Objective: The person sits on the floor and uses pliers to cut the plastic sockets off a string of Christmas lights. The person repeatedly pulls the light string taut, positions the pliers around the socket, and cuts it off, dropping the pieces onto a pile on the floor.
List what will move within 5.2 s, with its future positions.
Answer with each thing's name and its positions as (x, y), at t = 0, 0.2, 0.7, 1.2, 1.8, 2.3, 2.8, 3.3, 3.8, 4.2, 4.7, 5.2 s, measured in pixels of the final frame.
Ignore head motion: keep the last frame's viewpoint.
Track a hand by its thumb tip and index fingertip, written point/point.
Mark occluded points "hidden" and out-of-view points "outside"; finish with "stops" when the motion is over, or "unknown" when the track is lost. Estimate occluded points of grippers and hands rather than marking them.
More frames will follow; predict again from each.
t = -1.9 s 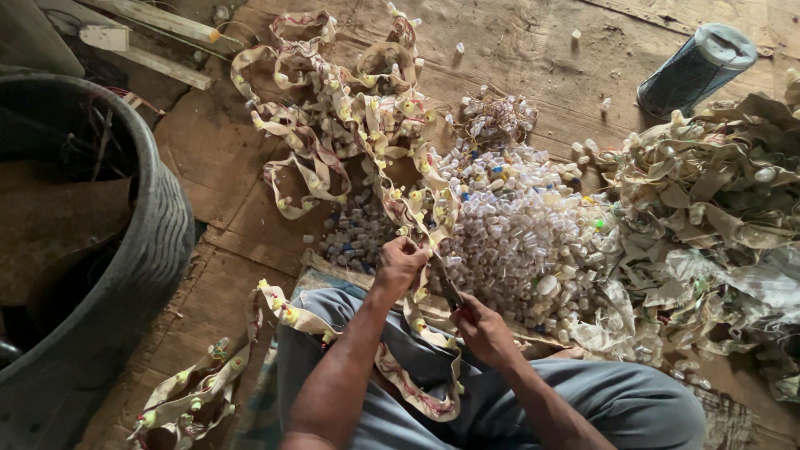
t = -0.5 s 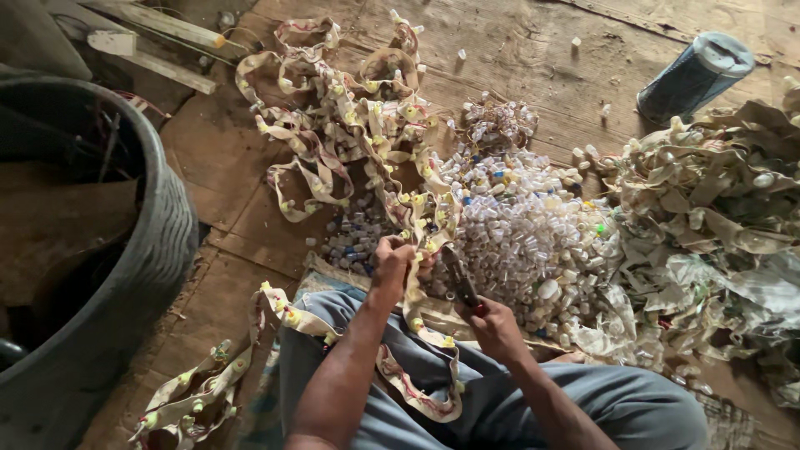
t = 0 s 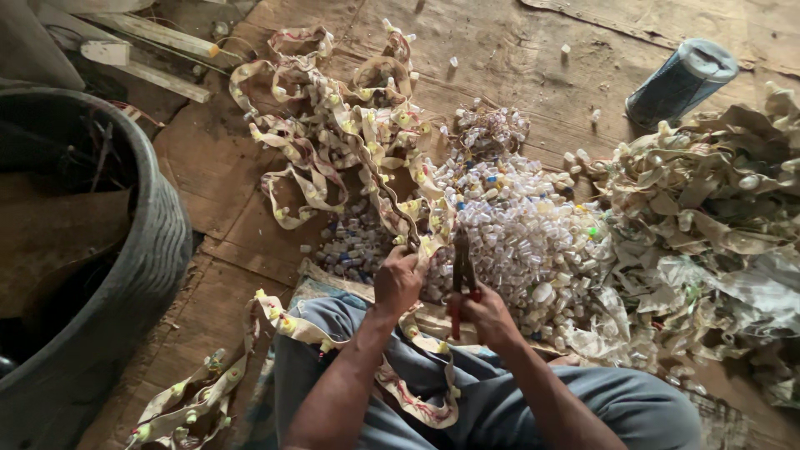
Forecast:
red-handled pliers: (464, 278) (471, 243) (463, 243) (477, 245) (449, 293) (443, 292) (454, 297) (467, 292) (479, 264) (484, 257) (495, 260) (479, 266)
left hand: (424, 256)/(421, 259) (431, 268)/(427, 265) (436, 262)/(435, 263) (430, 252)/(433, 258) (417, 260)/(416, 254) (420, 260)/(419, 253) (415, 261)/(417, 256) (395, 239)/(405, 242) (433, 284)/(441, 273) (446, 273)/(445, 269) (449, 272)/(448, 269) (439, 275)/(447, 270)
right hand: (456, 293)/(456, 291) (449, 250)/(456, 258) (446, 263)/(455, 257) (462, 260)/(465, 262) (448, 317)/(446, 298) (450, 315)/(447, 291) (444, 299)/(445, 314) (464, 297)/(462, 304) (452, 278)/(463, 274) (463, 268)/(468, 265) (470, 270)/(472, 271) (468, 274)/(470, 270)

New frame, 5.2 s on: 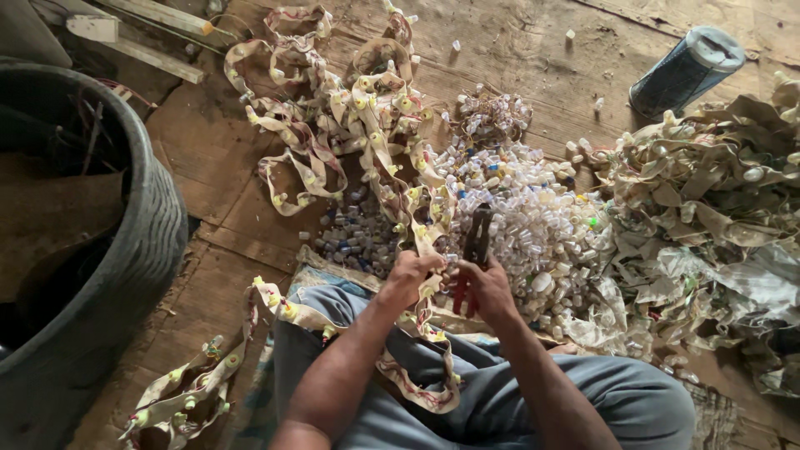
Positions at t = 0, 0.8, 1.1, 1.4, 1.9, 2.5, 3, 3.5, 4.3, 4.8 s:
red-handled pliers: (474, 255) (482, 277) (450, 286) (444, 284) (442, 283) (449, 280) (462, 283) (461, 306) (461, 306) (450, 297)
left hand: (434, 265)/(442, 260) (410, 235)/(411, 230) (407, 231)/(408, 227) (409, 232)/(412, 226) (413, 236)/(416, 231) (408, 242)/(414, 238) (394, 225)/(396, 219) (433, 257)/(435, 247) (440, 263)/(439, 261) (422, 240)/(421, 238)
right hand: (463, 264)/(465, 260) (471, 290)/(463, 274) (462, 309)/(449, 295) (454, 306)/(449, 288) (451, 305)/(444, 287) (443, 289)/(446, 303) (459, 280)/(460, 292) (455, 266)/(457, 252) (468, 257)/(461, 263) (447, 311)/(461, 305)

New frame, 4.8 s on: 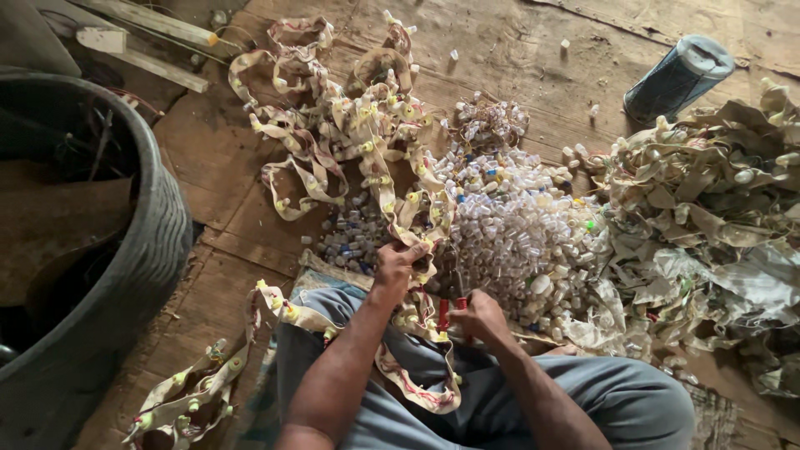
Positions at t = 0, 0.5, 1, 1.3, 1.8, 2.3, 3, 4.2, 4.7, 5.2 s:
red-handled pliers: (452, 300) (481, 262) (451, 287) (449, 284) (460, 285) (479, 301) (455, 300) (455, 300) (466, 303) (473, 273)
left hand: (425, 242)/(425, 241) (419, 239)/(414, 238) (417, 241)/(413, 239) (417, 240)/(410, 242) (410, 244)/(408, 243) (422, 250)/(434, 268) (440, 266)/(430, 285) (443, 261)/(442, 267) (427, 246)/(430, 249) (417, 246)/(425, 238)
right hand: (450, 315)/(464, 309) (471, 292)/(469, 289) (451, 312)/(453, 306) (446, 307)/(453, 302) (450, 293)/(451, 308) (463, 296)/(467, 307) (451, 263)/(447, 258) (456, 264)/(461, 248) (464, 303)/(480, 288) (464, 295)/(461, 302)

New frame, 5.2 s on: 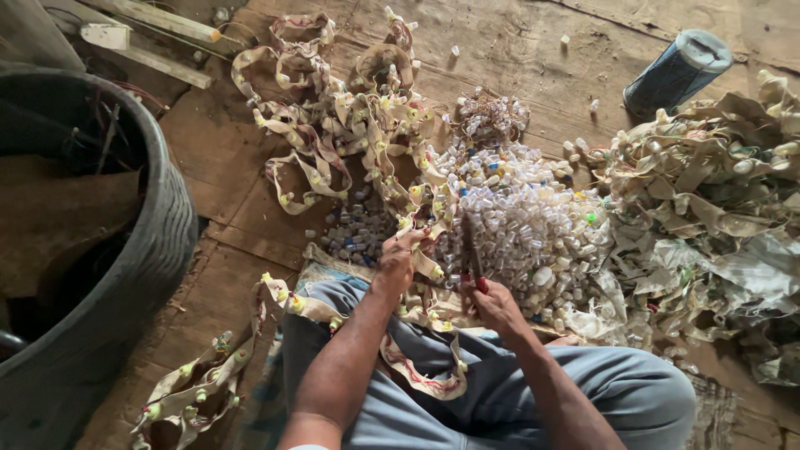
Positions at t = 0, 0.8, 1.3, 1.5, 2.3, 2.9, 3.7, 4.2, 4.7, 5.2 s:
red-handled pliers: (474, 266) (452, 278) (452, 276) (453, 279) (464, 275) (466, 295) (466, 295) (460, 289) (472, 264) (450, 287)
left hand: (417, 239)/(425, 231) (425, 237)/(435, 234) (426, 260)/(426, 237) (419, 266)/(425, 242) (424, 248)/(432, 253) (439, 270)/(438, 266) (443, 256)/(442, 253) (431, 245)/(425, 246) (419, 239)/(415, 233) (415, 243)/(416, 229)
right hand: (465, 288)/(463, 295) (448, 298)/(453, 305) (447, 296)/(453, 287) (449, 299)/(456, 286) (458, 287)/(457, 296) (466, 265)/(474, 252) (463, 255)/(456, 255) (458, 303)/(476, 291) (473, 298)/(469, 291) (460, 318)/(449, 309)

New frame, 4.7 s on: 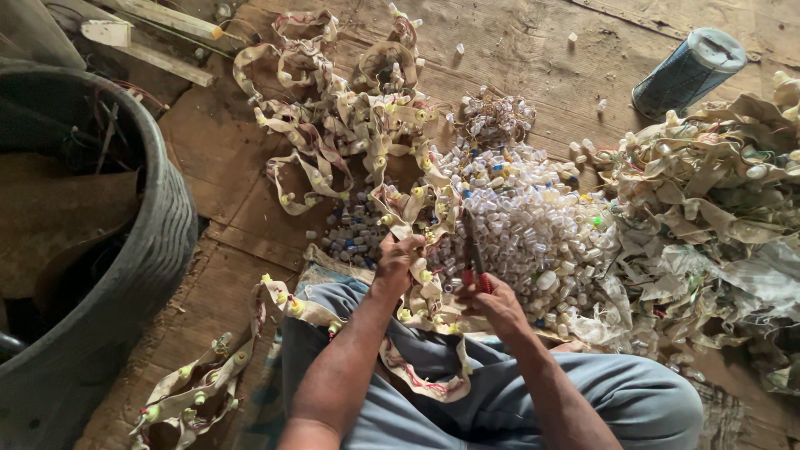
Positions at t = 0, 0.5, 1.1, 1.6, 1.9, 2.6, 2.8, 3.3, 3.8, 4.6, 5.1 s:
red-handled pliers: (474, 262) (452, 286) (445, 286) (446, 281) (450, 285) (466, 258) (486, 238) (472, 222) (476, 226) (467, 272) (451, 287)
left hand: (421, 238)/(418, 232) (418, 242)/(418, 228) (416, 238)/(411, 232) (417, 240)/(412, 235) (410, 238)/(407, 236) (414, 258)/(419, 255) (420, 263)/(426, 258) (433, 248)/(435, 253) (434, 251)/(436, 251) (421, 237)/(416, 231) (426, 241)/(421, 235)
right hand: (475, 297)/(471, 290) (462, 317)/(450, 308) (456, 319)/(447, 312) (439, 300)/(448, 307) (446, 294)/(446, 307) (462, 274)/(459, 266) (461, 251)/(468, 246) (448, 248)/(458, 232) (453, 247)/(465, 233) (469, 290)/(468, 278) (452, 311)/(448, 293)

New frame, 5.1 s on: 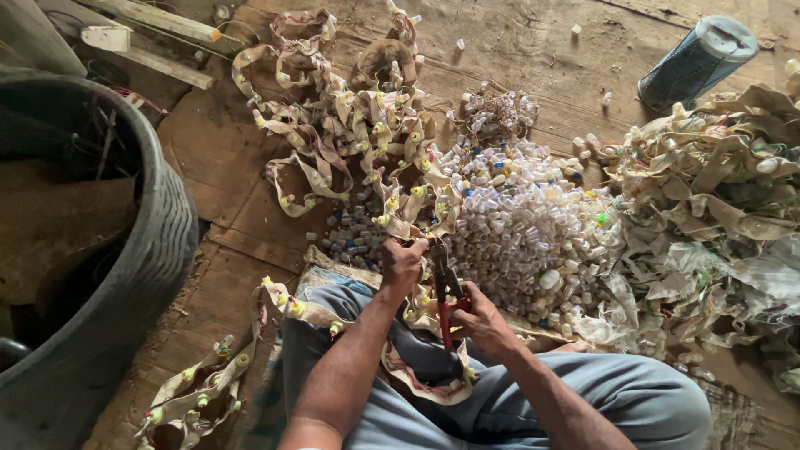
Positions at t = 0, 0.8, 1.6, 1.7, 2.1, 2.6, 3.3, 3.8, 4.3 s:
red-handled pliers: (448, 288) (449, 292) (469, 275) (481, 278) (467, 287) (468, 245) (480, 243) (470, 270) (448, 285)
left hand: (424, 240)/(419, 234) (429, 249)/(426, 241) (415, 239)/(413, 235) (413, 245)/(411, 240) (416, 240)/(412, 248) (432, 257)/(431, 243) (442, 254)/(439, 254) (423, 244)/(425, 245) (419, 239)/(421, 238)
right hand: (452, 310)/(448, 292) (449, 313)/(449, 294) (457, 283)/(458, 305) (466, 280)/(471, 303) (459, 290)/(457, 296) (448, 253)/(456, 252) (461, 249)/(468, 245) (459, 269)/(458, 269) (455, 305)/(445, 287)

